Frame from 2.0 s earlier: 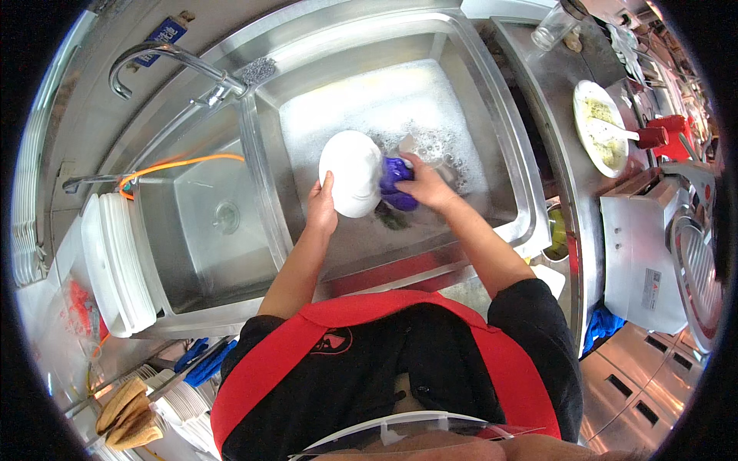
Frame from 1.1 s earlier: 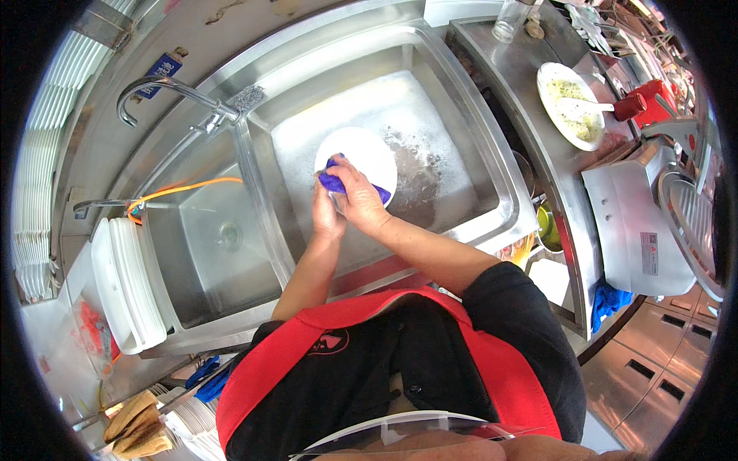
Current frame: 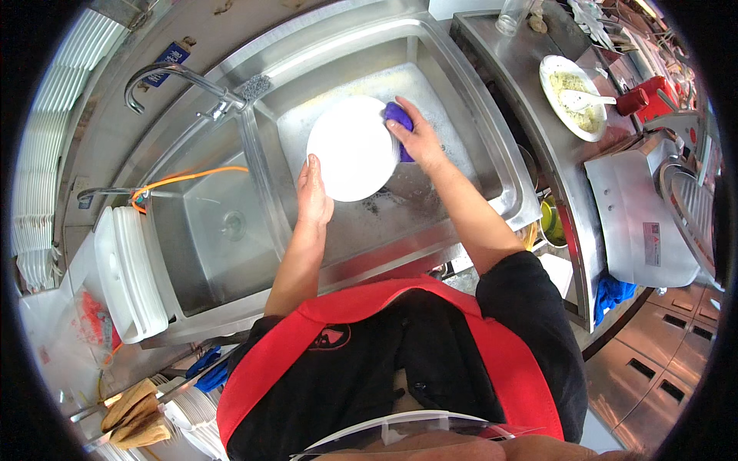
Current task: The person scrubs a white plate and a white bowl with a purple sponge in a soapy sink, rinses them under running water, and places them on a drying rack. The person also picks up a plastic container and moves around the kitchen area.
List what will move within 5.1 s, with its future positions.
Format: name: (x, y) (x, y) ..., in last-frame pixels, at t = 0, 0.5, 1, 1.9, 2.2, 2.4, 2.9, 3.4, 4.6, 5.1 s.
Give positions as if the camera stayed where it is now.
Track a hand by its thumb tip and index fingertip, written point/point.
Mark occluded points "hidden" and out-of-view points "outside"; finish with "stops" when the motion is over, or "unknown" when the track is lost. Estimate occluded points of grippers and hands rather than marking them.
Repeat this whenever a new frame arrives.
white round plate: (353, 149) (345, 147) (209, 181) (253, 253) stops
white bowl with handle: hidden hidden hidden hidden hidden hidden hidden (399, 157) (379, 160) (384, 166)
purple dishcloth: (399, 124) (365, 186) (432, 163) (469, 174) (475, 194) (474, 194) (478, 197) (477, 195) (389, 159) (376, 173)
left hand: (308, 155)/(323, 146) (304, 161)/(328, 149) (200, 205)/(202, 194) (382, 157)/(382, 140) (393, 154)/(377, 147) (397, 164)/(390, 163) (429, 156)/(438, 165) (393, 174)/(393, 177) (388, 190)/(383, 190) (385, 206)/(382, 193)
right hand: (393, 131)/(396, 110) (354, 199)/(330, 180) (446, 148)/(439, 135) (494, 163)/(496, 163) (495, 204)/(496, 199) (493, 206)/(492, 199) (491, 206)/(492, 199) (487, 204)/(487, 195) (381, 160)/(390, 147) (377, 189)/(369, 190)

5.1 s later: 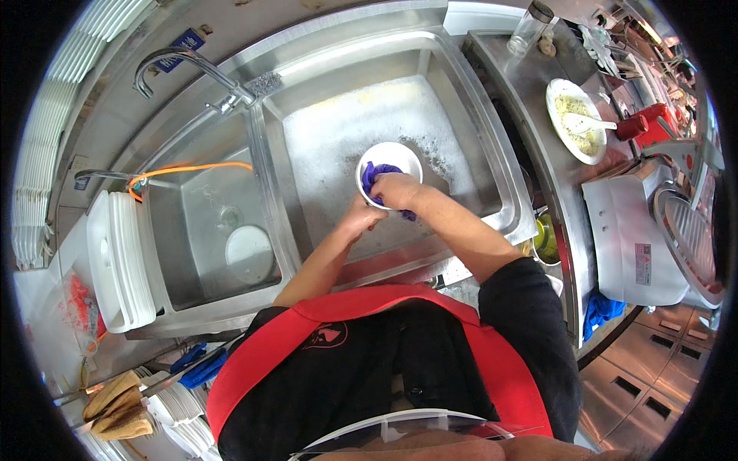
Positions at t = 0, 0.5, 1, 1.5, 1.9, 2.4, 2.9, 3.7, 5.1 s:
white bowl with handle: (389, 174) (381, 166) (387, 165) (345, 165) (335, 167) (364, 164) (376, 168) (364, 169) (366, 177)
purple dishcloth: (379, 181) (386, 157) (387, 187) (425, 160) (414, 171) (378, 171) (377, 184) (396, 183) (356, 137)
left hand: (387, 214)/(384, 201) (376, 205)/(375, 188) (384, 200)/(373, 172) (344, 199)/(326, 182) (340, 199)/(323, 188) (367, 197)/(360, 184) (371, 200)/(364, 178) (346, 198)/(332, 174) (369, 184)/(377, 184)
right hand: (380, 197)/(371, 197) (389, 185)/(385, 170) (386, 159)/(381, 152) (435, 148)/(432, 143) (416, 186)/(429, 171) (377, 150)/(370, 155) (383, 192)/(380, 188) (403, 194)/(400, 192) (351, 147)/(359, 135)

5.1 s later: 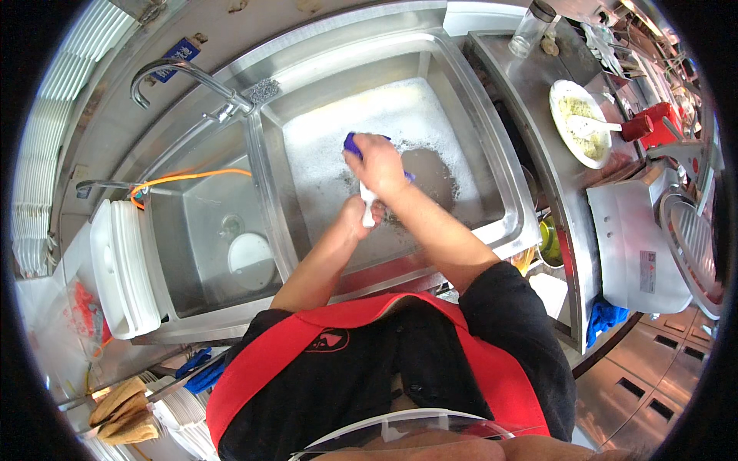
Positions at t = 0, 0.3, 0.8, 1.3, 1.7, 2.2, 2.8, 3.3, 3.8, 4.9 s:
white bowl with handle: (367, 184) (378, 178) (356, 165) (387, 148) (398, 168) (415, 174) (433, 183) (404, 165) (400, 185) (393, 173)
purple dishcloth: (355, 145) (408, 158) (378, 183) (428, 185) (489, 215) stops
left hand: (369, 191)/(378, 191) (374, 201)/(376, 214) (365, 177)/(379, 176) (385, 172)/(396, 181) (382, 182)/(380, 180) (397, 190)/(387, 183) (423, 192)/(426, 193) (421, 178)/(433, 190) (402, 178)/(420, 207) (388, 185)/(376, 183)
right hand: (350, 156)/(358, 143) (384, 121)/(373, 134) (373, 165)/(378, 148) (426, 170)/(439, 164) (481, 220)/(499, 207) (477, 224)/(495, 208) (476, 223)/(495, 207) (476, 220)/(493, 205) stops

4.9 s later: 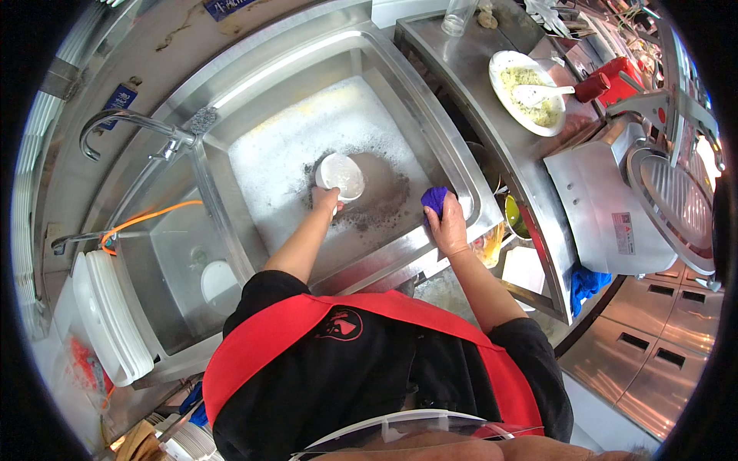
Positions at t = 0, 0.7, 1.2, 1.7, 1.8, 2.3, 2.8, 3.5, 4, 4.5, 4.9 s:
white bowl with handle: (340, 177) (217, 207) (195, 259) (217, 240) (220, 246) stops
purple dishcloth: (435, 202) (433, 202) (430, 204) (429, 202) (429, 203) (466, 209) (464, 216) stops
left hand: (340, 190)/(330, 189) (232, 221)/(212, 212) (214, 262)/(200, 270) (235, 251)/(223, 256) (216, 245)/(206, 251) (197, 227)/(186, 220) (197, 322)/(189, 318) (211, 337)/(200, 331) (219, 335)/(207, 326) (210, 315)/(211, 316) (226, 300)/(223, 294)
right hand: (427, 211)/(441, 193) (432, 205)/(446, 189) (435, 204)/(448, 188) (435, 207)/(451, 189) (434, 207)/(449, 189) (487, 191)/(488, 190) (503, 222)/(496, 232) (448, 271)/(448, 274) (280, 315)/(290, 311) (231, 273)/(237, 267) (262, 264)/(269, 259)

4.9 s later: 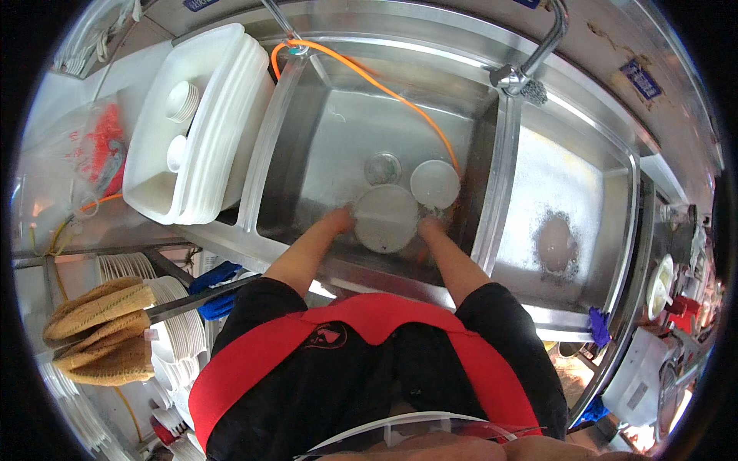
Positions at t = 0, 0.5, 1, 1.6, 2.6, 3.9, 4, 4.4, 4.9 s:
white round plate: (385, 218) (382, 222) (381, 226) (361, 188) (355, 196) (217, 344) (205, 346) (196, 350) (192, 346)
left hand: (356, 222)/(351, 211) (367, 219)/(359, 213) (362, 228)/(357, 223) (338, 183)/(338, 173) (330, 217)/(326, 192) (224, 321)/(213, 312) (217, 318)/(208, 310) (212, 314)/(205, 304) (211, 312)/(203, 303)
right hand: (417, 221)/(424, 221) (409, 217)/(420, 217) (406, 217)/(415, 221) (397, 186)/(398, 188) (383, 159)/(360, 160) (260, 258)/(257, 243) (252, 274)/(254, 258) (242, 322)/(264, 266) (250, 317)/(267, 256)

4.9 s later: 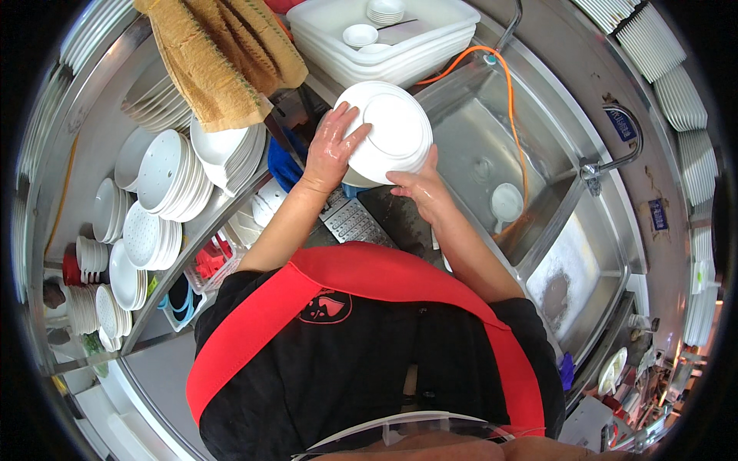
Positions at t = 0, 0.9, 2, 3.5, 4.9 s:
white round plate: (383, 131) (416, 123) (462, 141) (247, 144) hidden
left hand: (354, 142)/(369, 126) (385, 126)/(401, 110) (431, 133)/(447, 112) (189, 167)/(189, 163) unknown
right hand: (390, 174)/(428, 147) (456, 165)/(458, 147) (523, 140)/(491, 132) (470, 205)/(474, 209) (477, 205)/(477, 211)

